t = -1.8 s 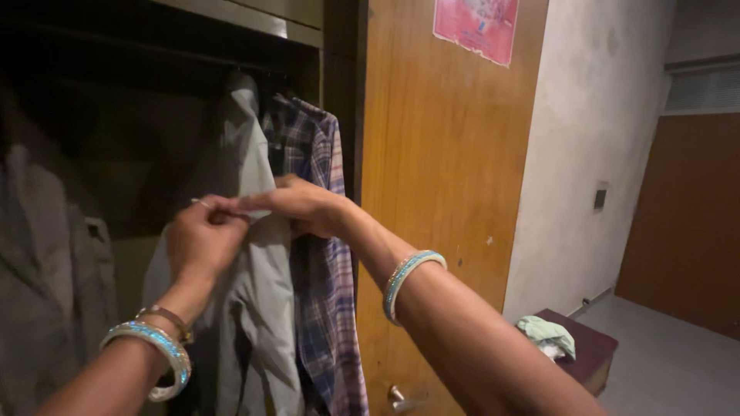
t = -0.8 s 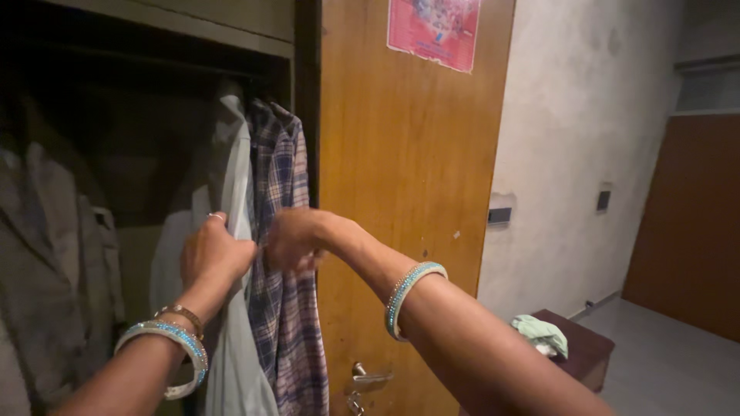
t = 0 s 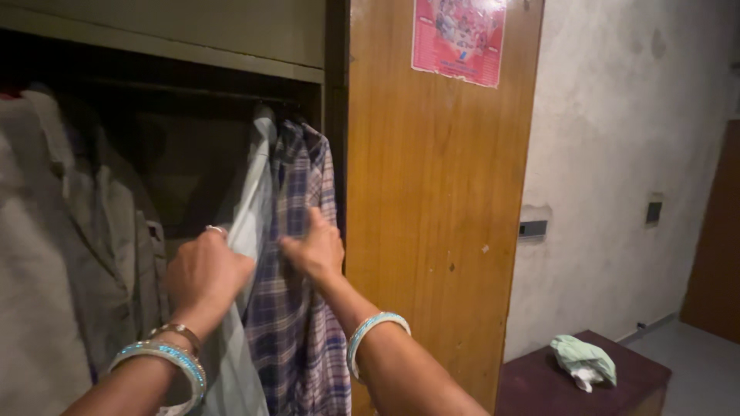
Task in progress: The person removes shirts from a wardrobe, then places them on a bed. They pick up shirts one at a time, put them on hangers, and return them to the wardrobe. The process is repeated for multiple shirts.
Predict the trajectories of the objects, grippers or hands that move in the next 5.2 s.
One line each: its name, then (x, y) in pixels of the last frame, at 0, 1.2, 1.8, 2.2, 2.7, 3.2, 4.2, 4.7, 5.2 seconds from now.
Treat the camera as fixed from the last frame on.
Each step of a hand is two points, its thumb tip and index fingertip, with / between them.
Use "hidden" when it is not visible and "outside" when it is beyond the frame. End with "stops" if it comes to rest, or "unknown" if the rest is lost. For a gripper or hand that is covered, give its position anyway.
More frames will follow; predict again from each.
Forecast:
pale grey-green shirt: (240, 243) (239, 254) (241, 225) (230, 226) (233, 218) (233, 227) (292, 257) (276, 268) hidden
purple and pink plaid shirt: (295, 283) (291, 255) (293, 280) (279, 252) (273, 261) (277, 252) (320, 251) (320, 251) hidden
left hand: (234, 259)/(228, 240) (241, 323)/(235, 314) (251, 287)/(250, 237) (236, 290)/(251, 279) (238, 278)/(232, 283) (248, 316)/(245, 275) (314, 283)/(316, 292) (355, 308)/(353, 313) (470, 380)/(461, 387)
right hand: (282, 239)/(308, 212) (287, 320)/(283, 310) (290, 257)/(288, 239) (276, 294)/(271, 278) (247, 415)/(244, 407) (267, 274)/(277, 285) (315, 335)/(319, 336) (380, 390)/(380, 357) outside

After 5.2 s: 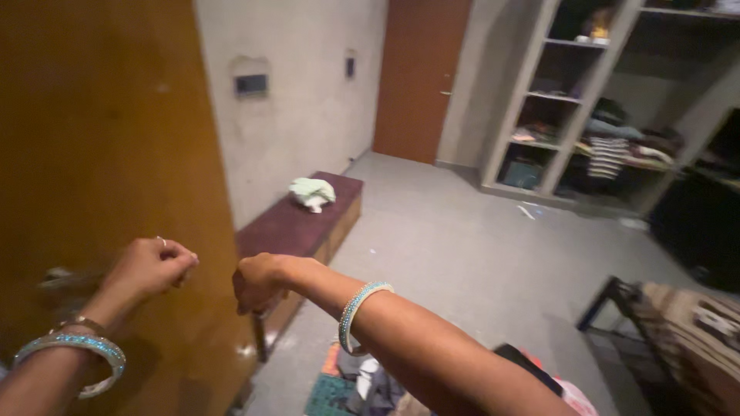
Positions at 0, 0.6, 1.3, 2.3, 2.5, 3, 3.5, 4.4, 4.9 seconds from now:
beige checked shirt: (410, 407) (410, 407) (410, 407) (410, 407) (410, 407) (410, 407) (410, 407) outside outside
left hand: (192, 256)/(188, 264) (390, 292)/(383, 296) (549, 358)/(544, 353) (520, 373)/(520, 343) (496, 382)/(494, 353) outside/(465, 383) outside/(443, 393) (422, 415)/(417, 410) outside
right hand: (240, 314)/(252, 313) (416, 339)/(414, 328) (566, 403)/(557, 392) (533, 402)/(533, 397) (518, 402)/(520, 385) outside/(484, 397) outside outside outside

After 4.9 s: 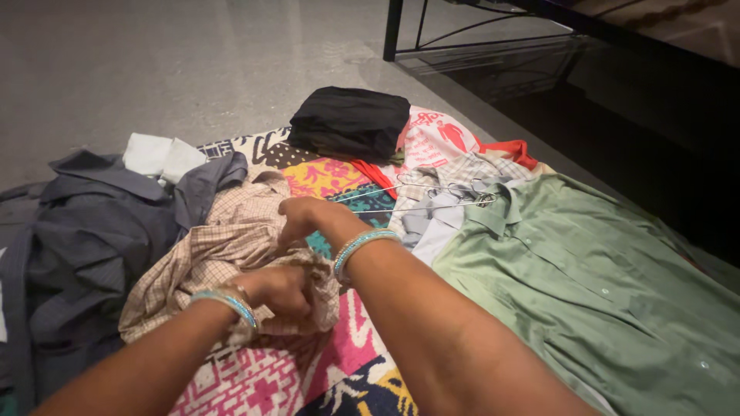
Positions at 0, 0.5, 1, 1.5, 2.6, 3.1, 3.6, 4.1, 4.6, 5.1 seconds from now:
beige checked shirt: (231, 254) (249, 279) (254, 292) (262, 300) (262, 219) (276, 114) (335, 17) (272, 8) (286, 241) (286, 252)
left hand: (307, 314)/(310, 310) (239, 237)/(232, 236) (244, 219)/(232, 195) (258, 259)/(241, 228) (271, 27)/(268, 17) outside outside outside (147, 89)/(161, 64) (196, 147)/(201, 109)
right hand: (284, 249)/(283, 212) (284, 264)/(289, 251) (281, 284)/(280, 280) (310, 302)/(305, 304) (319, 206)/(319, 174) (285, 153)/(302, 98) (319, 77)/(319, 91) (305, 100)/(316, 76) (267, 125)/(272, 118) (289, 128)/(291, 125)

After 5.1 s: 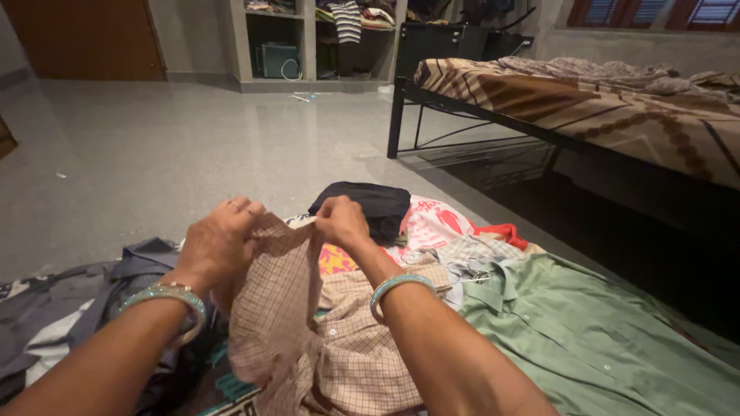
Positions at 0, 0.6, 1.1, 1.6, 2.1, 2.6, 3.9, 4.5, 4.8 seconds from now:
beige checked shirt: (312, 329) (315, 329) (327, 329) (334, 336) (329, 330) (327, 329) outside (309, 263) (314, 325)
left hand: (253, 242)/(260, 214) (272, 233)/(271, 206) (277, 248)/(300, 237) (273, 255)/(262, 263) (258, 251)/(259, 253) (233, 226)/(226, 226) outside (262, 215)/(246, 222) (266, 264)/(259, 271)
right hand: (319, 223)/(321, 220) (306, 232)/(309, 211) (326, 218)/(329, 220) (326, 192)/(326, 205) (329, 194)/(335, 210) (302, 214)/(309, 215) outside (331, 226)/(344, 216) (339, 274)/(349, 269)

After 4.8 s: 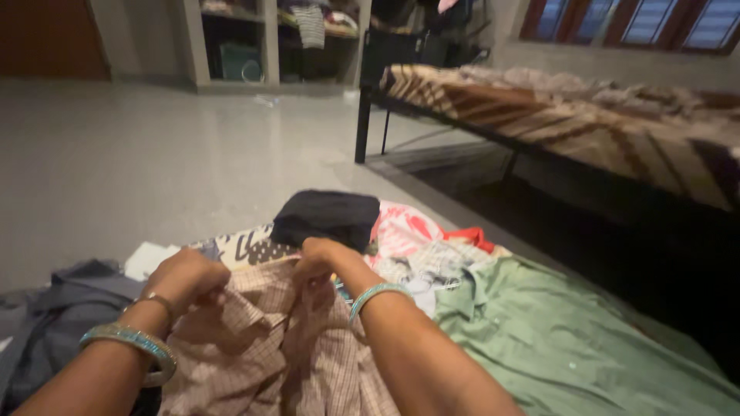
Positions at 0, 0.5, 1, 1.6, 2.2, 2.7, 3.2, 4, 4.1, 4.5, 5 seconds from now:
beige checked shirt: (272, 347) (289, 378) (308, 384) stops
metal wire hanger: (405, 283) (405, 283) (384, 285) (381, 289) (416, 249) (400, 283) (409, 290) (414, 264) (410, 261) (391, 269) (360, 264)
left hand: (218, 281)/(211, 289) (263, 307)/(232, 288) (329, 311)/(317, 301) (353, 318)/(348, 307) (357, 318)/(349, 311) (362, 294)/(340, 287) (335, 313)/(332, 314) (338, 291)/(342, 287) (328, 284)/(335, 283) (306, 276)/(316, 277) (249, 263)/(263, 268)
right hand: (300, 287)/(312, 281) (321, 310)/(315, 297) (360, 311)/(363, 301) (388, 295)/(387, 298) (434, 244)/(435, 243) (404, 285)/(402, 279) (426, 298)/(424, 293) (430, 272)/(427, 268) (422, 271)/(420, 267) (389, 253)/(385, 252) (362, 229)/(377, 210)

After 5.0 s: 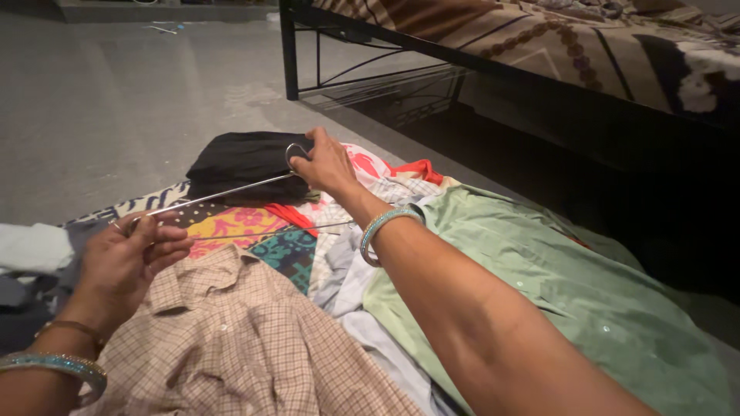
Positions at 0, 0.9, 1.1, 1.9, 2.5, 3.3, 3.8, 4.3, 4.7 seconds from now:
beige checked shirt: (231, 352) (231, 352) (231, 352) (241, 371) (245, 388) outside (252, 413) (241, 413) (221, 400)
metal wire hanger: (287, 196) (249, 232) (240, 208) (192, 200) (169, 221) (156, 204) (152, 228) (122, 226) (114, 242)
left hand: (147, 215)/(171, 219) (79, 196)/(97, 190) (94, 214)/(86, 213) (226, 362)/(205, 314) (211, 383)/(204, 389) (189, 326)/(144, 332) (156, 340)/(139, 344) (117, 292)/(110, 299) (97, 256)/(92, 261)
right hand: (294, 162)/(310, 138) (266, 227)/(270, 214) (253, 213)/(259, 206) (214, 208)/(221, 212) (188, 221)/(203, 226) (179, 195)/(191, 211) (186, 226)/(190, 238) (174, 228)/(177, 238) (187, 233)/(187, 231)

